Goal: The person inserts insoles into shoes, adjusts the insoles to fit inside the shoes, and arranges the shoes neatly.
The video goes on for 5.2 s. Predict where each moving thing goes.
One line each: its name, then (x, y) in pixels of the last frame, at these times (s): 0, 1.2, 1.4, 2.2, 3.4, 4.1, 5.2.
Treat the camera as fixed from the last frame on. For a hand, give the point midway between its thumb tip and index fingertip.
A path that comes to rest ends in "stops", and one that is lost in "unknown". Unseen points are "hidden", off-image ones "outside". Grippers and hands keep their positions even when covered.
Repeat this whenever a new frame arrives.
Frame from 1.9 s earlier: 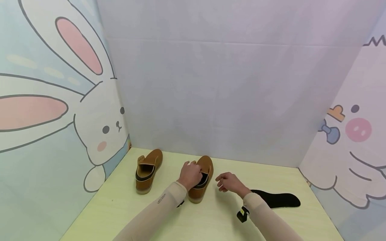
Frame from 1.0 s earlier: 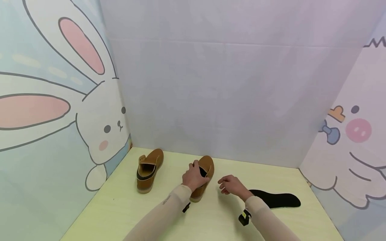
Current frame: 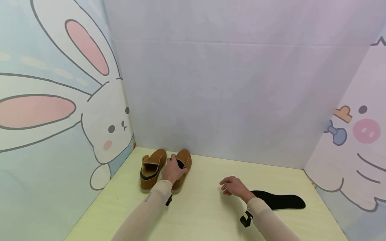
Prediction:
brown leather shoe: (152, 170) (152, 170) (152, 170) (155, 166) (153, 154) (165, 139) (207, 153)
left hand: (181, 164) (165, 149) (154, 149) (150, 165) (146, 155) (156, 140) (202, 154)
right hand: (224, 188) (228, 186) (229, 186) (227, 185) (229, 185) (231, 186) (243, 189)

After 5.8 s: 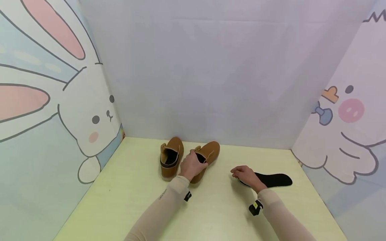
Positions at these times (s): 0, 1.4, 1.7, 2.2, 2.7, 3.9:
brown leather shoe: (204, 160) (204, 168) (209, 170) (212, 170) (214, 168) (213, 164)
left hand: (201, 160) (194, 168) (201, 172) (200, 173) (194, 169) (210, 157)
right hand: (235, 175) (222, 173) (222, 167) (217, 168) (221, 167) (217, 156)

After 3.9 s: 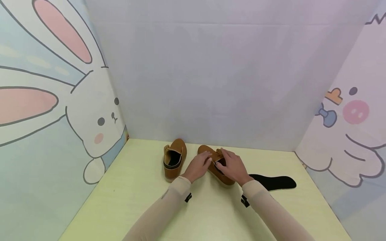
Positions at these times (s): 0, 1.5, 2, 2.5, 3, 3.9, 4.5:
left hand: (213, 159) (212, 171) (215, 164) stops
right hand: (220, 157) (227, 162) (227, 161) (226, 162) (226, 162) stops

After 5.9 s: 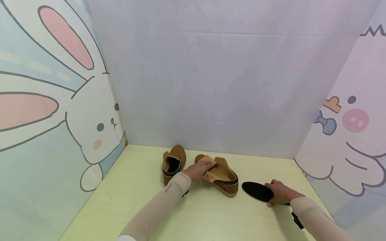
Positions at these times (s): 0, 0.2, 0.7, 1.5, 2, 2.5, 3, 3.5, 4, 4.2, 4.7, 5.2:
black insole: (267, 194) (268, 195) (267, 194) (261, 177) (241, 174) (233, 174) (226, 174) (221, 174) (215, 172) (214, 171) stops
right hand: (268, 197) (269, 199) (265, 196) (257, 177) (242, 173) (230, 174) (226, 176) (219, 173) (216, 171) stops

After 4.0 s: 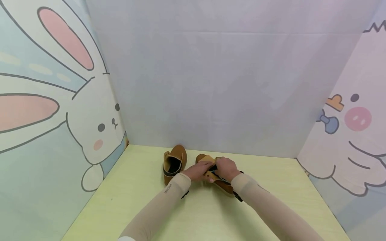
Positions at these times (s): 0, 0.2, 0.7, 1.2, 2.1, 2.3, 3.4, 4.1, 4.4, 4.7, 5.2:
right hand: (217, 171) (216, 171) (215, 171) (215, 172) (214, 172) (214, 172) (215, 179) (219, 182) (222, 182) (223, 183) (230, 182)

